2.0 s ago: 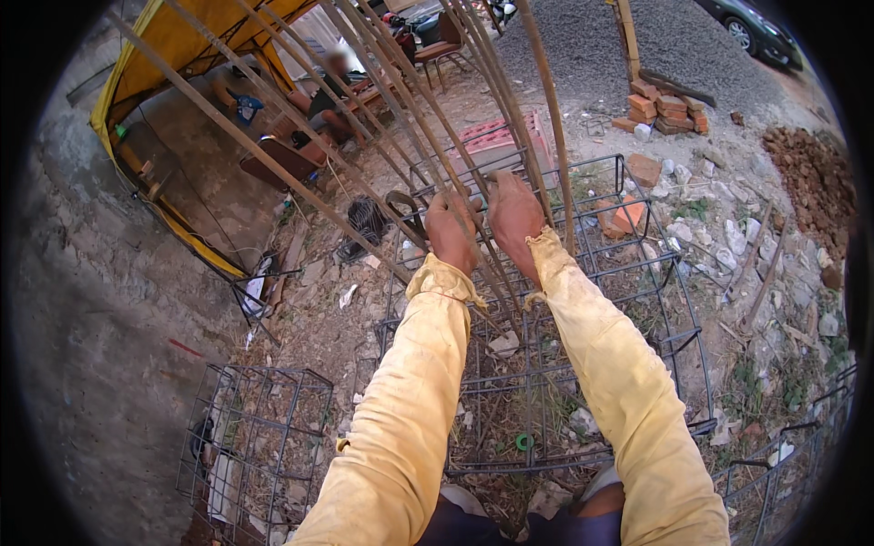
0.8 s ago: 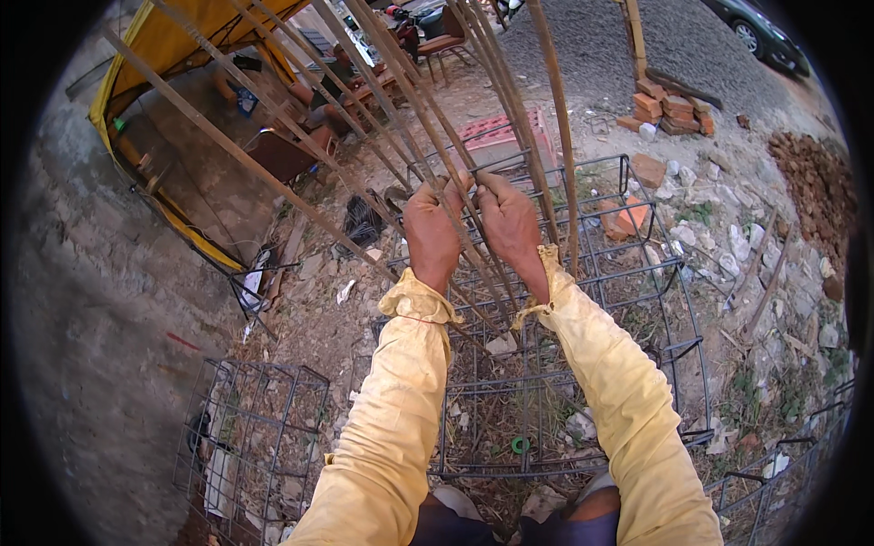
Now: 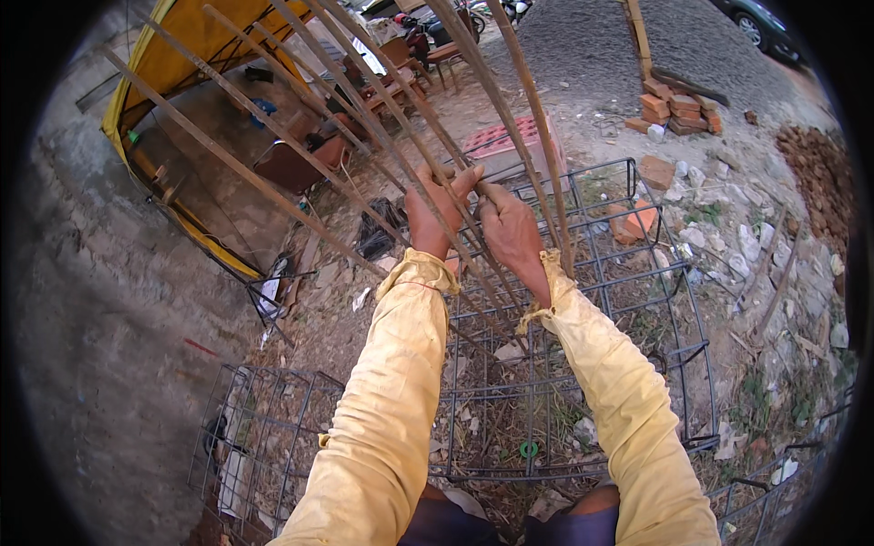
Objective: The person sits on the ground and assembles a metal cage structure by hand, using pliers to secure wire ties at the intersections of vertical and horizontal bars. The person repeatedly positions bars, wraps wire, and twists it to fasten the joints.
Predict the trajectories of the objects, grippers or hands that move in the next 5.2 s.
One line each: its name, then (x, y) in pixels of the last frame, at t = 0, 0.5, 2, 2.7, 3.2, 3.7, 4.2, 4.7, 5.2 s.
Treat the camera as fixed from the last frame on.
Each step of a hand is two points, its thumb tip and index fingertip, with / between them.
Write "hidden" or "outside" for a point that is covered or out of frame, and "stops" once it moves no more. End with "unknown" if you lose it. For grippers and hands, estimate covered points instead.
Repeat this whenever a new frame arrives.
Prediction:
left hand: (481, 172)/(458, 181) (472, 163)/(439, 148) (442, 168)/(464, 190) (305, 216)/(339, 209) (337, 159)/(380, 148) (378, 104)/(461, 105) (379, 107)/(454, 120) (370, 109)/(445, 122) (356, 119)/(434, 130)
right hand: (486, 200)/(479, 184) (489, 199)/(481, 185) (478, 195)/(486, 191) (500, 191)/(502, 199) (502, 199)/(520, 184) (503, 194)/(514, 192) (498, 196)/(504, 194) (495, 196)/(497, 191) (488, 199)/(481, 212)

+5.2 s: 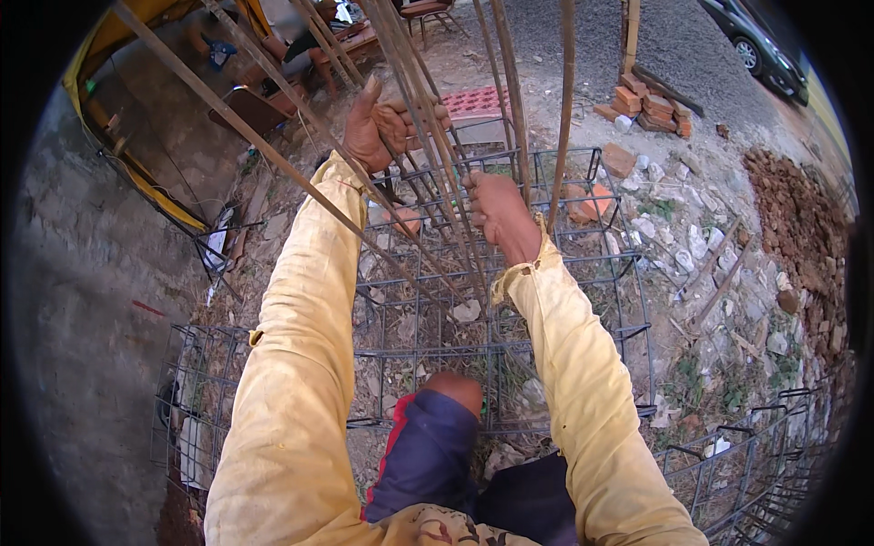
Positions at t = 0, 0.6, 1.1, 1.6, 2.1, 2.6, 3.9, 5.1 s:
orange-handled pliers: (618, 350) (618, 350) (607, 336) (663, 310) (594, 314) (493, 238) (497, 235) (513, 221)
left hand: (362, 79)/(434, 100) (357, 66)/(424, 86) (381, 74)/(448, 89) (375, 73)/(443, 95) (370, 75)/(439, 99) (368, 78)/(434, 99) (370, 76)/(435, 99) (403, 76)/(464, 99)
right hand: (473, 171)/(464, 183) (538, 298)/(530, 312) (614, 351)/(625, 343) (675, 316)/(675, 312) (582, 318)/(586, 298) (488, 248)/(496, 207) (480, 233)/(495, 252) (522, 266)/(538, 245)

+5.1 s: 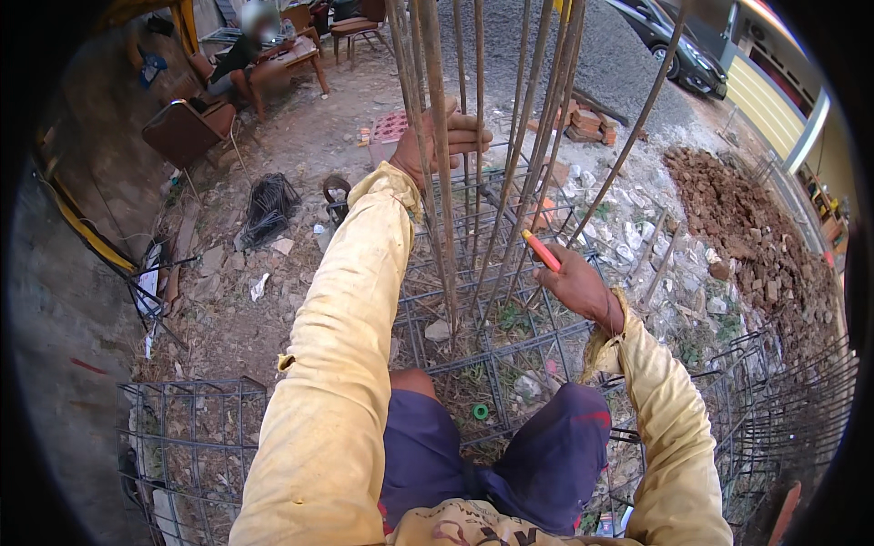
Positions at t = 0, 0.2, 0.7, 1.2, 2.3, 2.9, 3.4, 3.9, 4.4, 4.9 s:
orange-handled pliers: (527, 236) (528, 234) (526, 238) (525, 241) (523, 243) (524, 242) (514, 247) (512, 249) (557, 292) (562, 335)
left hand: (449, 99)/(483, 126) (447, 95)/(483, 125) (448, 99)/(478, 127) (452, 101)/(480, 127) (452, 97)/(481, 126) (452, 100)/(478, 126) (440, 98)/(473, 125) (432, 103)/(466, 128) (411, 121)/(420, 129) (545, 318)/(541, 301)
right hand: (536, 274)/(541, 255) (550, 244)/(536, 268) (527, 277)/(536, 272) (529, 270)/(551, 247) (545, 244)/(527, 275) (525, 262)/(544, 260) (535, 276)/(512, 279) (531, 263)/(511, 281) (560, 307)/(547, 323) (569, 356)/(566, 368)

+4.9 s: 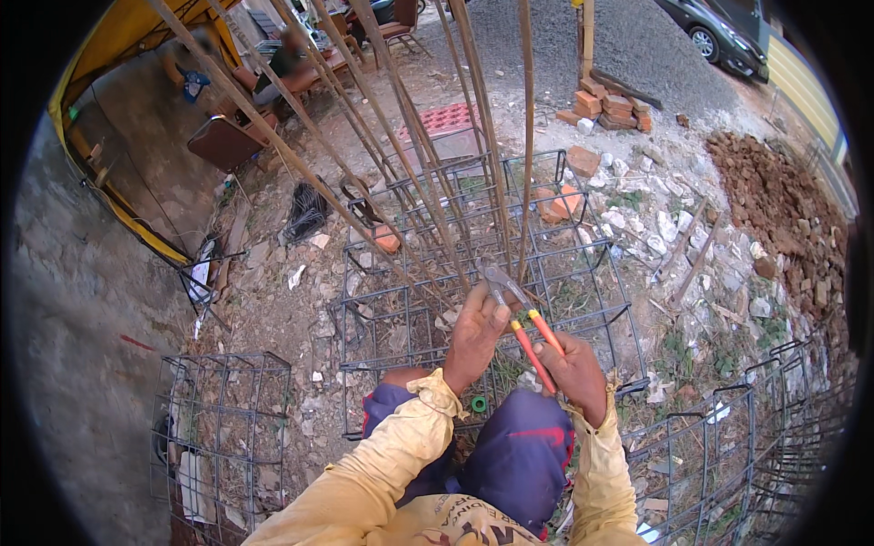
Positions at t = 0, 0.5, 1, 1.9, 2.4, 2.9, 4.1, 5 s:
orange-handled pliers: (524, 321) (576, 341) (610, 285) (595, 329) stops
thin tie wire: hidden hidden hidden (511, 300) (454, 239) (459, 218) (448, 216) (456, 195)
left hand: (498, 299)/(507, 283) (460, 314)/(466, 317) (458, 337)/(473, 341) (500, 282)/(509, 277) (419, 236)/(428, 229) (438, 199)/(438, 199) (440, 227)/(440, 215) (454, 175)/(449, 187)
right hand: (538, 346)/(539, 360) (581, 368)/(584, 379) (621, 288)/(617, 290) (520, 317)/(521, 311) (470, 249)/(473, 250) (474, 226)/(476, 219) (464, 194)/(458, 196) (458, 203)/(463, 189)

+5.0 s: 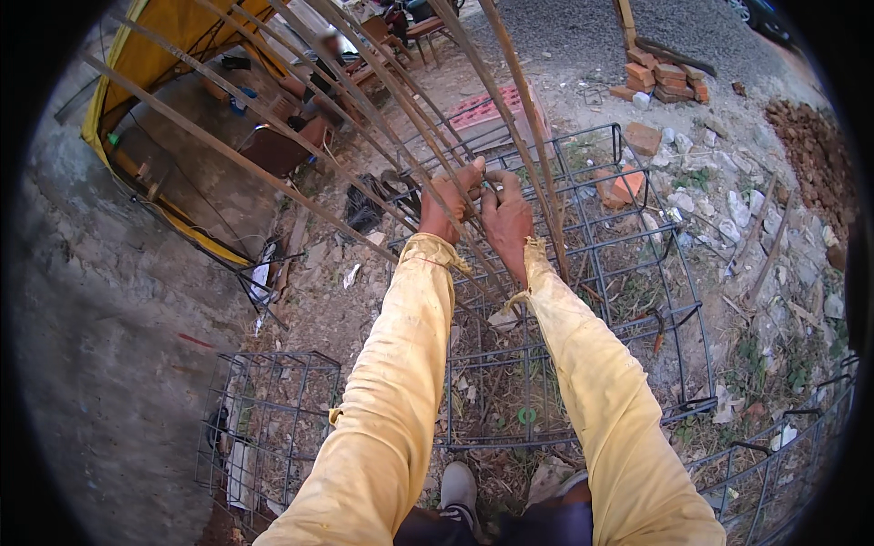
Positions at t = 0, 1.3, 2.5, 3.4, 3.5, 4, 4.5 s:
thin tie wire: (485, 183) (472, 181) (475, 197) (480, 199) (480, 198) (484, 205) hidden
left hand: (477, 160)/(477, 174) (464, 179)/(450, 172) (472, 209)/(474, 179) (467, 169)/(467, 166) (471, 171)/(472, 168) (479, 176)/(474, 169) (467, 174)/(467, 170)
right hand: (489, 191)/(494, 175) (484, 184)/(480, 171) (489, 209)/(483, 202) (503, 188)/(493, 189) (499, 190)/(491, 190) (488, 203)/(490, 209) (523, 300)/(524, 296)

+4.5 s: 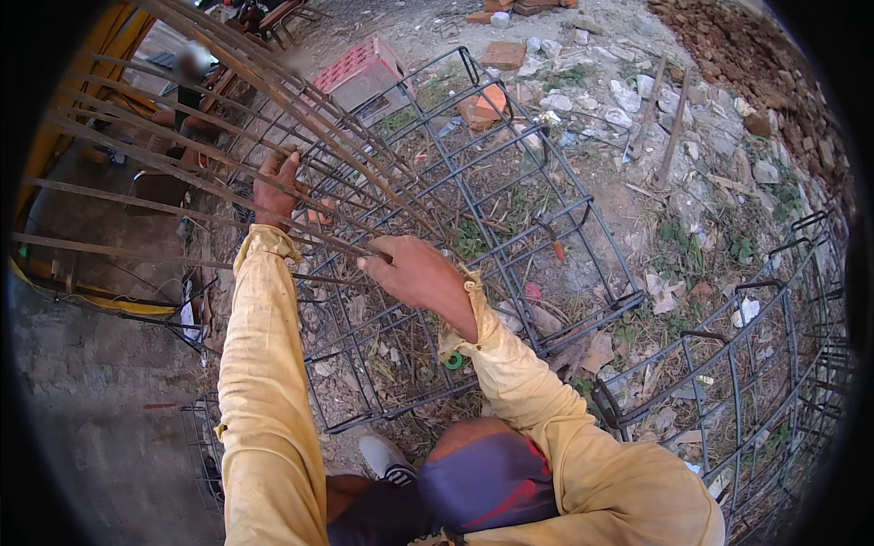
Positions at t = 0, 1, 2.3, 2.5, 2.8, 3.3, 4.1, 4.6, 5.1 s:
orange-handled pliers: (556, 244) (547, 237) (353, 144) (361, 140) (356, 164) (344, 182) (340, 205) stops
left hand: (295, 154)/(297, 150) (289, 147)/(309, 141) (294, 146)/(323, 142) (302, 142)/(331, 138) (299, 141)/(323, 134) (280, 152)/(312, 142) stops
right hand: (368, 257)/(377, 251) (568, 228)/(564, 207) (336, 185)/(352, 160) (355, 178)/(355, 156) (350, 184)/(345, 158) (353, 197)/(373, 184) (344, 229)/(363, 208) (358, 192)/(357, 219) (343, 226)/(364, 228)

